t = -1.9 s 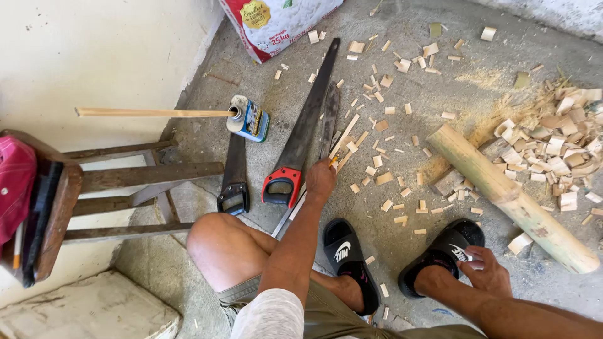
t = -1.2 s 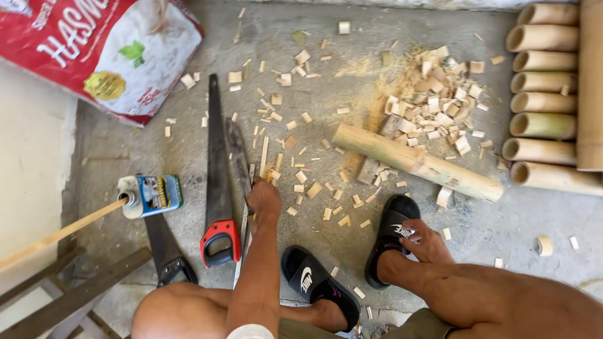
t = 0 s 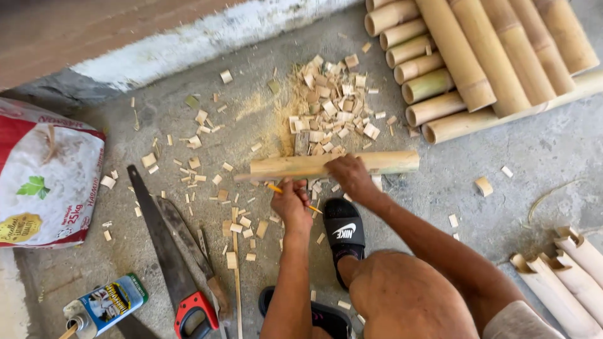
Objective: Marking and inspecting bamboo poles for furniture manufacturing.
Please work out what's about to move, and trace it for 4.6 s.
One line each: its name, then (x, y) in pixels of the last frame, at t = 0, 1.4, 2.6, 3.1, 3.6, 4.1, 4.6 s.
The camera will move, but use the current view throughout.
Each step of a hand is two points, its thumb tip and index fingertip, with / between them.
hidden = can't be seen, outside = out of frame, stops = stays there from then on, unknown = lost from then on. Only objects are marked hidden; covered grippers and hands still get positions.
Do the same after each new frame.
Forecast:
yellow pencil: (294, 198) (267, 183) (247, 184) (252, 178) (250, 180) (272, 256) (273, 260)
thin bamboo measuring strip: (287, 173) (311, 174) (310, 171) (307, 174) (310, 171) (303, 174) (304, 174)
left hand: (286, 180)/(290, 180) (277, 177)/(278, 182) (260, 174)/(250, 181) (262, 175)/(262, 182) (262, 177)/(262, 180) (280, 245)/(282, 250) (270, 243)/(281, 245)
right hand: (330, 174)/(328, 170) (346, 178)/(345, 170) (343, 176)/(347, 175) (341, 176)/(346, 169) (342, 172)/(343, 169) (332, 174)/(332, 168) (335, 174)/(333, 169)

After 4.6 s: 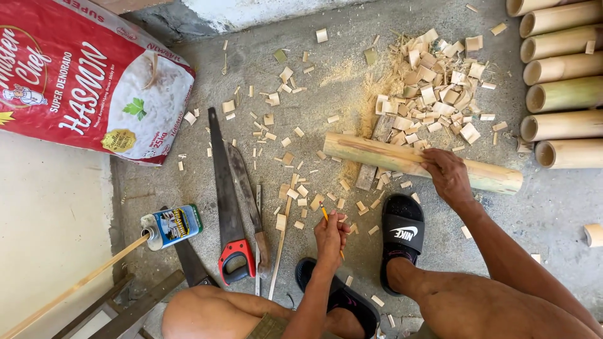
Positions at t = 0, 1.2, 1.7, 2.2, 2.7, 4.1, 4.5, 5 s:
greenish-yellow bamboo pole: (422, 163) (425, 165) (429, 162) (429, 163) (428, 165) (417, 172) (419, 170) (407, 172)
yellow pencil: (332, 229) (332, 214) (321, 158) (330, 155) (329, 155) (529, 160) (528, 161) (493, 128)
thin bamboo measuring strip: (388, 153) (396, 156) (395, 153) (395, 154) (394, 155) (385, 166) (387, 165) (372, 165)
left hand: (333, 212)/(343, 218) (331, 206)/(339, 211) (329, 153)/(330, 149) (338, 150)/(339, 148) (336, 150)/(338, 150) (525, 176)/(512, 172) (524, 177)/(511, 174) (479, 139)/(487, 133)
right hand: (424, 162)/(423, 156) (427, 166)/(427, 159) (425, 162)/(426, 158) (424, 163)/(425, 159) (424, 165)/(424, 160) (413, 176)/(416, 168) (415, 175)/(417, 167) (411, 172)/(410, 170)

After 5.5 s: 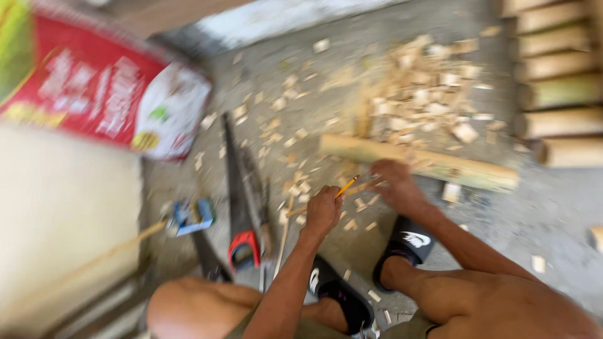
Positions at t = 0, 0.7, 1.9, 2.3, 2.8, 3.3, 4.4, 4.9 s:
greenish-yellow bamboo pole: (419, 162) (417, 183) (472, 218) (472, 220) (474, 223) (476, 223) (479, 220) (481, 224)
yellow pencil: (346, 187) (250, 203) (349, 182) (352, 180) (354, 179) (355, 181) (352, 181) (358, 189)
thin bamboo measuring strip: (334, 197) (260, 228) (284, 228) stops
left hand: (342, 196)/(339, 195) (257, 211)/(256, 216) (363, 181)/(365, 179) (370, 182)/(368, 180) (371, 184)/(371, 182) (373, 184)/(371, 185) (372, 187)/(370, 189) (376, 194)/(375, 194)
right hand: (372, 190)/(373, 173) (422, 200)/(424, 171) (435, 224)/(433, 194) (433, 221)/(433, 196) (433, 223)/(433, 198) (434, 225)/(434, 198) (432, 229)/(429, 196) (432, 230)/(429, 202)

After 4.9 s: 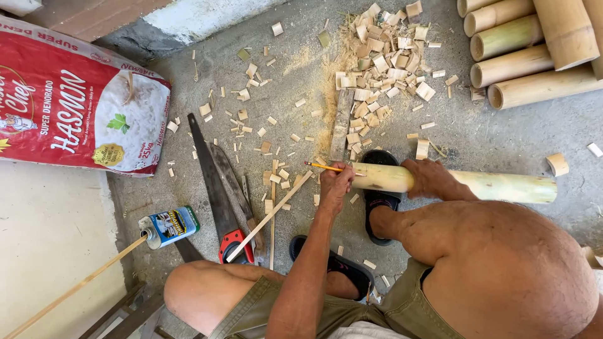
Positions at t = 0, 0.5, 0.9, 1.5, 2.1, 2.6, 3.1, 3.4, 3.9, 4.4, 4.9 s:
greenish-yellow bamboo pole: (454, 183) (449, 188) (452, 188) (451, 180) (449, 176) (448, 176) (451, 173) (451, 172) (450, 173) (446, 115) (479, 173)
yellow pencil: (334, 169) (330, 171) (332, 171) (331, 165) (324, 180) (328, 170) (328, 175) (332, 181) (330, 184) (300, 193) (344, 166)
left hand: (352, 171)/(352, 172) (349, 171)/(347, 171) (350, 171)/(349, 172) (350, 166)/(349, 164) (346, 179)/(346, 180) (348, 169)/(347, 169) (349, 176)/(348, 176) (349, 181)/(350, 180) (347, 184)/(347, 184) (316, 187)/(317, 187) (361, 159)/(355, 146)
right hand: (410, 198)/(404, 172) (405, 196)/(403, 167) (406, 195)/(402, 166) (405, 196)/(402, 166) (406, 190)/(401, 162) (403, 193)/(399, 164) (405, 190)/(401, 165) (406, 192)/(401, 166) (406, 191)/(399, 164) (436, 147)/(449, 109) (490, 143)/(484, 142)

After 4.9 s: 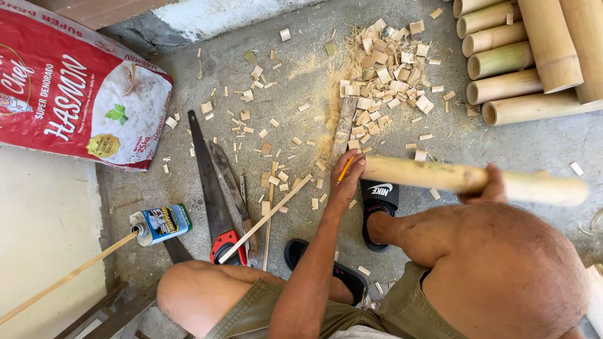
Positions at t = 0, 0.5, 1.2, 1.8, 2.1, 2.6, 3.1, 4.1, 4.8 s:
greenish-yellow bamboo pole: (473, 180) (453, 194) (452, 199) (454, 201) (454, 198) (453, 198) (452, 194) stops
left hand: (362, 162)/(357, 151) (362, 164)/(364, 157) (359, 167)/(358, 167) (360, 168)/(360, 169) (360, 170)/(358, 172) (356, 171)/(354, 171) (357, 171)/(356, 173) (358, 178)/(357, 179) (357, 171)/(357, 173)
right hand: (483, 154)/(476, 153) (416, 205)/(429, 179) (406, 206)/(411, 177) (406, 207)/(411, 178) (407, 204)/(413, 176) (411, 209)/(408, 179) (410, 205)/(407, 178) (410, 206)/(404, 181) (408, 203)/(402, 174)

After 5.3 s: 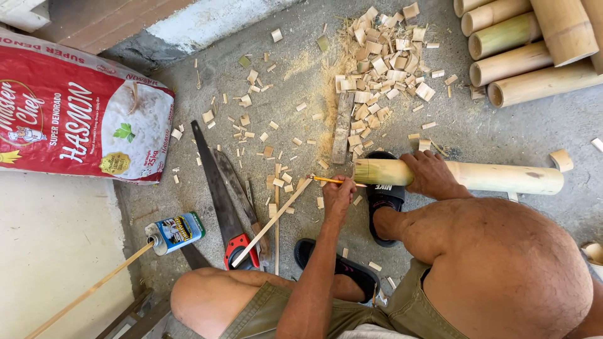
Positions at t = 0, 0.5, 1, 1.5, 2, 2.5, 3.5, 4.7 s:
greenish-yellow bamboo pole: (458, 176) (459, 180) (459, 174) (461, 175) (461, 175) (460, 176) (457, 125) (371, 201)
yellow pencil: (337, 182) (335, 170) (334, 171) (338, 171) (338, 168) (338, 173) (315, 192) (335, 262)
left hand: (352, 180)/(352, 182) (354, 169)/(354, 170) (352, 170)/(352, 170) (356, 171)/(356, 173) (355, 168)/(356, 170) (357, 173)/(358, 174) (324, 185)/(325, 179) (352, 261)/(348, 242)
right hand: (408, 189)/(403, 159) (409, 194)/(402, 165) (413, 193)/(404, 161) (412, 194)/(406, 163) (411, 195)/(404, 163) (410, 196)/(405, 164) (480, 160)/(505, 124) (363, 192)/(373, 193)

